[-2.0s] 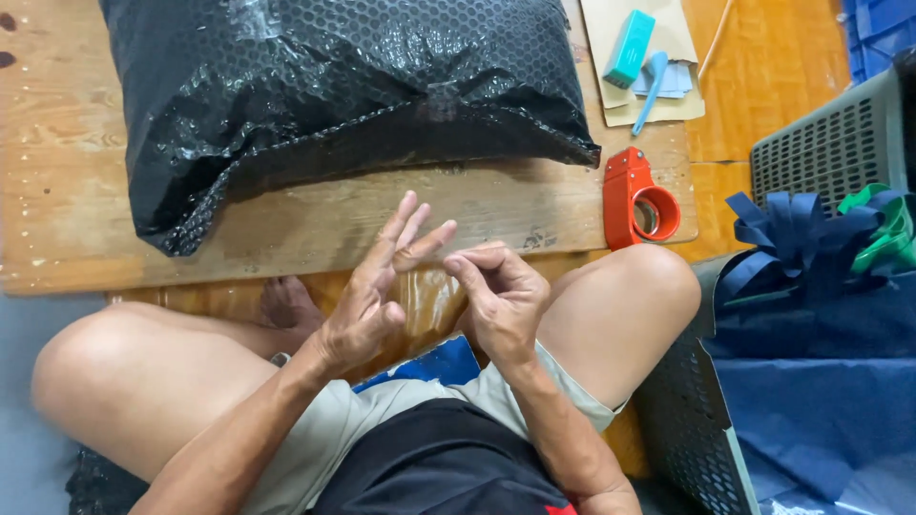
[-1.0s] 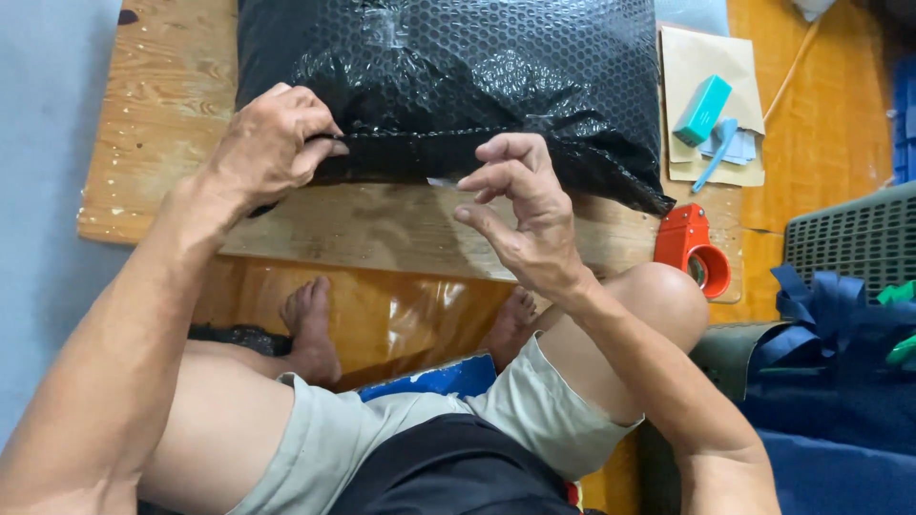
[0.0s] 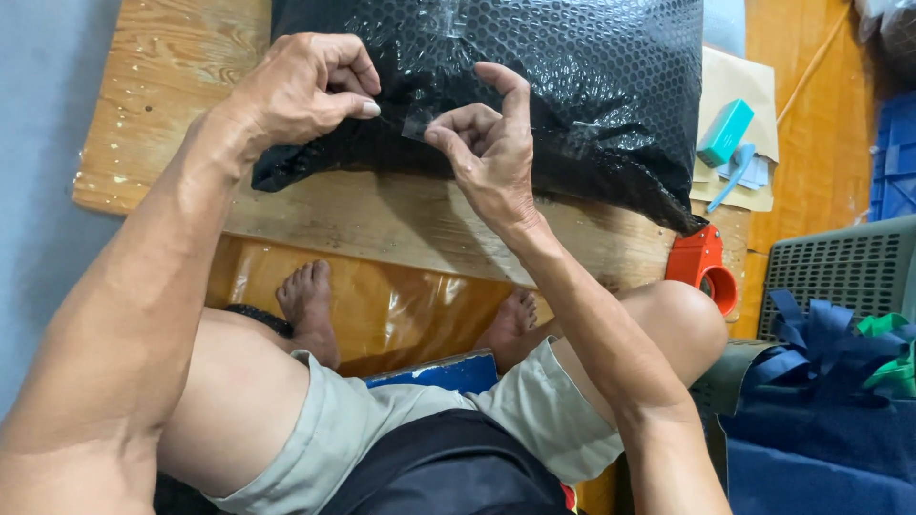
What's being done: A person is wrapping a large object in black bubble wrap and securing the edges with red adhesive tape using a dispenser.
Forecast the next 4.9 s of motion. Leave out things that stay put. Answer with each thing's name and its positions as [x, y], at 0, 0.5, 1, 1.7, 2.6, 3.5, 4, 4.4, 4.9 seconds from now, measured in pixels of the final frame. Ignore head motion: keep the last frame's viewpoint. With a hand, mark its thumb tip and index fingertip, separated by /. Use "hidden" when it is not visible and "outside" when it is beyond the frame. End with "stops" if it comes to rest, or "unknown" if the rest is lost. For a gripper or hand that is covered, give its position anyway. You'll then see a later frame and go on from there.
black bubble-wrapped package: [484, 64] [483, 64] [480, 65] [485, 60] [487, 56] [476, 54] [473, 53] [478, 54] [472, 46]
piece of clear tape: [417, 124] [385, 119] [396, 114] [392, 111] [394, 102] [392, 110] [409, 102] stops
left hand: [363, 112]/[367, 96] [363, 111]/[361, 82] [362, 111]/[359, 83] [363, 113]/[359, 84] [365, 110]/[359, 86] [361, 108]/[352, 86] [355, 105]/[346, 85] [358, 104]/[353, 82] [354, 97]/[348, 67]
right hand: [430, 136]/[479, 70] [408, 123]/[456, 51] [422, 124]/[470, 57] [422, 120]/[456, 66] [407, 75]/[463, 29] [421, 98]/[453, 31] [422, 105]/[449, 28] [380, 111]/[452, 24] [428, 132]/[448, 31]

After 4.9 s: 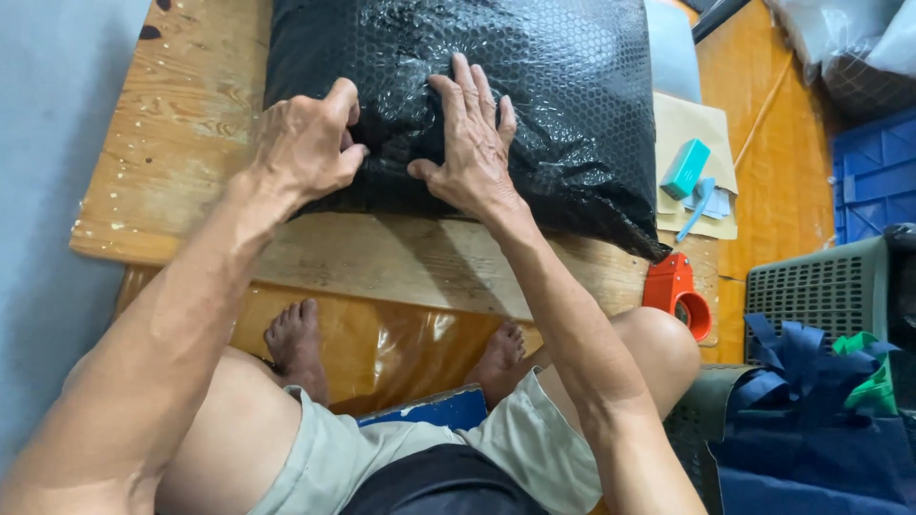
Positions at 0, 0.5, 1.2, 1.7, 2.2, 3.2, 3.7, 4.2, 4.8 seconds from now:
black bubble-wrapped package: [458, 93] [469, 87] [465, 83] [467, 84] [465, 69] [462, 94] [465, 88] [472, 98] [469, 102]
left hand: [351, 141]/[345, 115] [382, 143]/[353, 96] [374, 139]/[351, 107] [367, 159]/[351, 105] [267, 120]/[258, 111] [314, 260]/[282, 241] [340, 253]/[299, 232] [332, 246]/[283, 217] [343, 260]/[332, 257]
right hand: [419, 169]/[435, 81] [395, 152]/[435, 77] [405, 138]/[434, 80] [401, 170]/[434, 82] [455, 125]/[515, 69] [344, 262]/[358, 254] [350, 264]/[362, 267] [352, 251]/[347, 251] [342, 253]/[345, 256]

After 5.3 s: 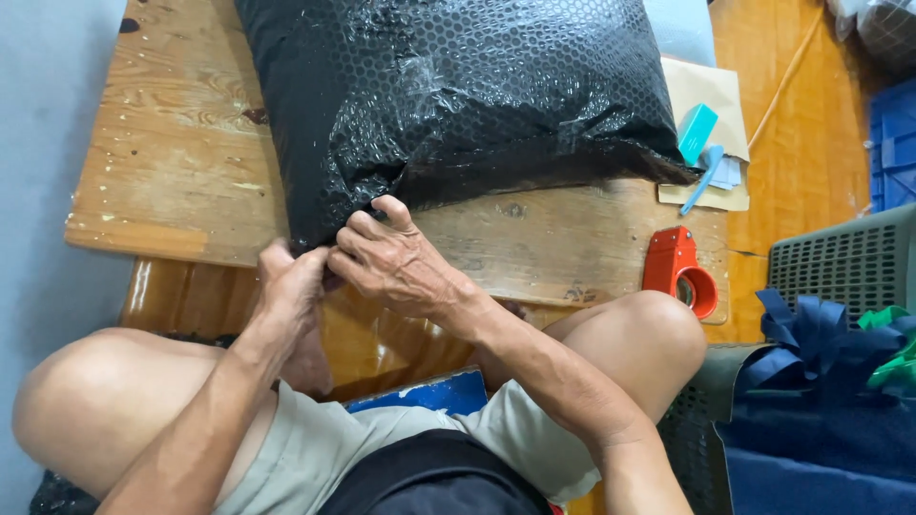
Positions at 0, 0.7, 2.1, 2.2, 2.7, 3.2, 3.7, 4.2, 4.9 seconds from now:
black bubble-wrapped package: [458, 74] [471, 79] [467, 79] [468, 78] [457, 89] [439, 103] [432, 112] [421, 109] [451, 155]
red tape dispenser: [677, 272] [677, 272] [677, 272] [677, 272] [677, 272] [677, 272] [663, 264] [701, 304] [488, 363]
left hand: [337, 250]/[321, 243] [338, 251]/[316, 244] [317, 228]/[305, 237] [313, 229]/[300, 219] [315, 244]/[317, 221] [317, 234]/[303, 213] [301, 239]/[301, 206] [285, 253]/[288, 218] [430, 300]/[451, 285]
right hand: [336, 249]/[341, 258] [338, 245]/[340, 257] [329, 201]/[347, 166] [327, 199]/[349, 167] [534, 131]/[549, 116] [722, 294]/[729, 284] [642, 287]/[659, 293] [705, 343]/[701, 309] [491, 396]/[489, 380]

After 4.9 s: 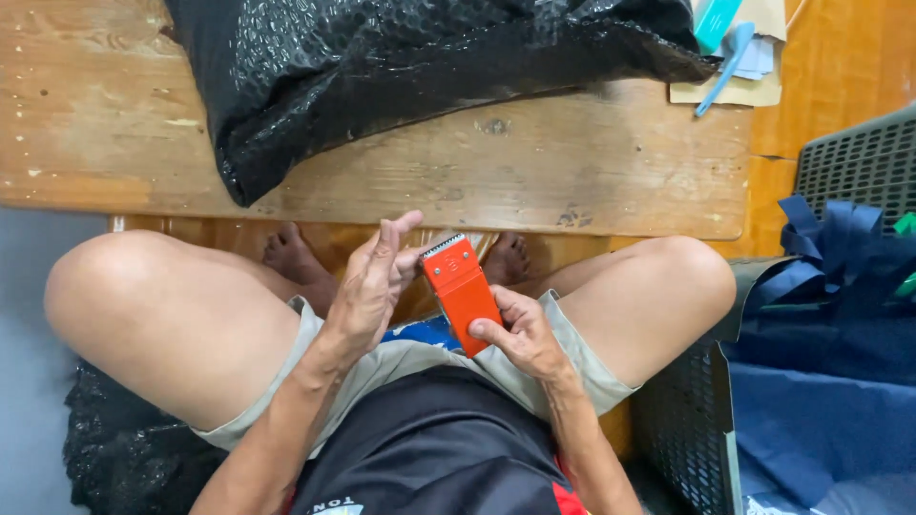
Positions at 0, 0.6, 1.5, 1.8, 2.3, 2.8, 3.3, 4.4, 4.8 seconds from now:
red tape dispenser: [461, 293] [445, 293] [449, 303] [453, 303] [451, 305] [454, 309] [458, 305] [482, 282] [644, 169]
piece of clear tape: hidden [425, 243] [430, 249] [430, 246] [430, 247] [434, 248] [434, 249] [475, 219] [498, 202]
left hand: [382, 226]/[418, 209] [414, 237]/[408, 217] [414, 247]/[398, 216] [417, 244]/[400, 212] [418, 243]/[399, 209] [421, 245]/[402, 210] [423, 247]/[404, 210] [552, 392]/[577, 390] [434, 261]/[437, 164]
right hand: [465, 327]/[463, 311] [437, 342]/[457, 315] [440, 344]/[457, 320] [442, 342]/[458, 320] [444, 344]/[459, 323] [449, 349]/[460, 326] [452, 345]/[460, 323] [484, 321]/[472, 308] [603, 186]/[651, 189]

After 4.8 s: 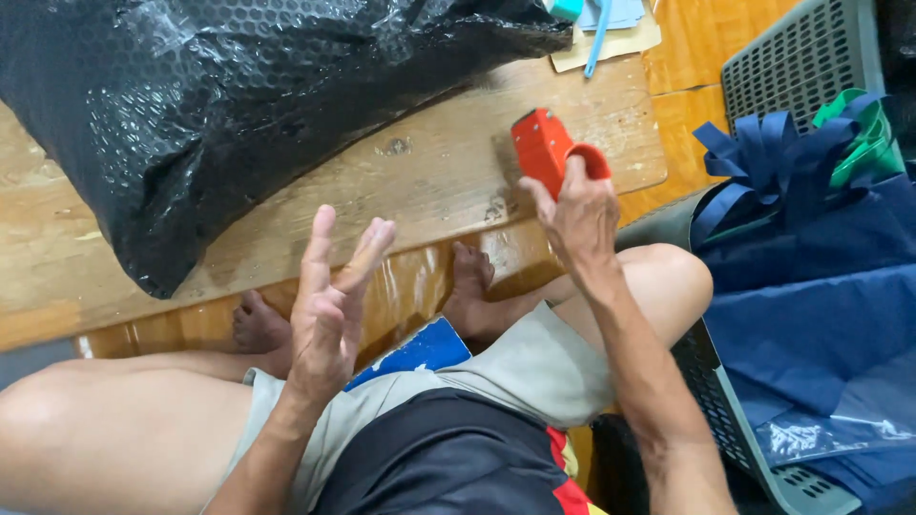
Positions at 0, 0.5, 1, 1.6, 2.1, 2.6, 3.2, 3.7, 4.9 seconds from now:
black bubble-wrapped package: [243, 74] [243, 74] [243, 74] [243, 74] [243, 74] [213, 45] [179, 40] [191, 32] [210, 18]
red tape dispenser: [552, 154] [569, 134] [580, 150] stops
piece of clear tape: [384, 232] [393, 241] [393, 250] [373, 267] [283, 327] outside outside outside [7, 256]
left hand: [322, 307]/[322, 210] [323, 301]/[358, 218] [337, 326]/[360, 227] [367, 354]/[343, 236] [359, 326]/[301, 233] [172, 233]/[134, 236] [154, 243]/[136, 236] [153, 243]/[142, 235] [169, 237]/[136, 200]
right hand: [516, 181]/[561, 172] [543, 155]/[593, 122] [431, 253]/[419, 246] [405, 282]/[409, 284] [361, 315]/[365, 316] [229, 266]/[232, 252] [168, 214]/[156, 199] [172, 210]/[161, 194] [158, 204]/[120, 138]

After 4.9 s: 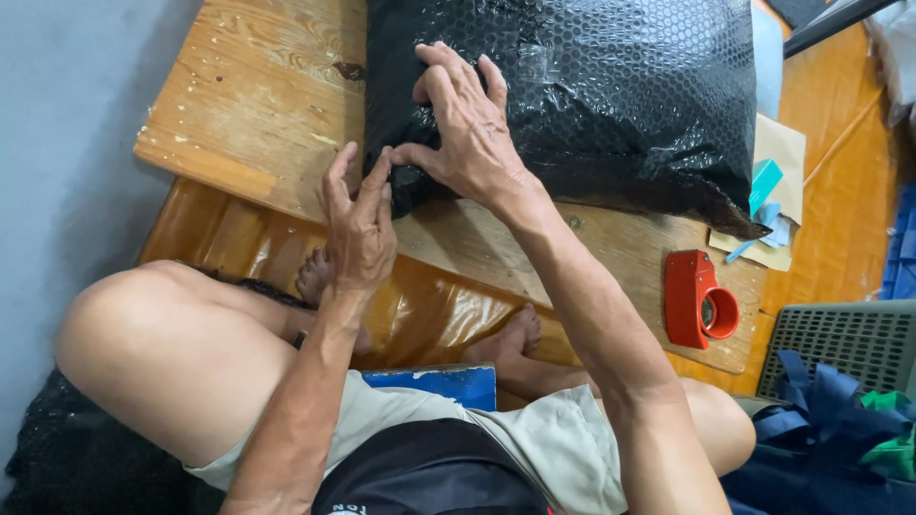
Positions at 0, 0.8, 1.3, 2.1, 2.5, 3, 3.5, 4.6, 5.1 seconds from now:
black bubble-wrapped package: [558, 79] [558, 91] [565, 81] [551, 91] [532, 90] [475, 57] [475, 53] [450, 58] [426, 44]
piece of clear tape: [398, 166] [402, 175] [410, 172] [453, 152] [453, 152] hidden hidden hidden hidden
left hand: [386, 189]/[394, 152] [390, 181]/[389, 155] [403, 189]/[389, 159] [381, 175]/[370, 157] [325, 150]/[316, 125] [317, 58]/[307, 1] [589, 222]/[635, 203] [539, 271]/[536, 271] [544, 261]/[564, 254]
right hand: [397, 161]/[426, 107] [409, 184]/[420, 110] [423, 163]/[421, 113] [591, 125]/[613, 109] [626, 212]/[676, 155] [610, 266]/[685, 224] [595, 256]/[632, 241] [589, 293]/[573, 274] [520, 292]/[527, 282]

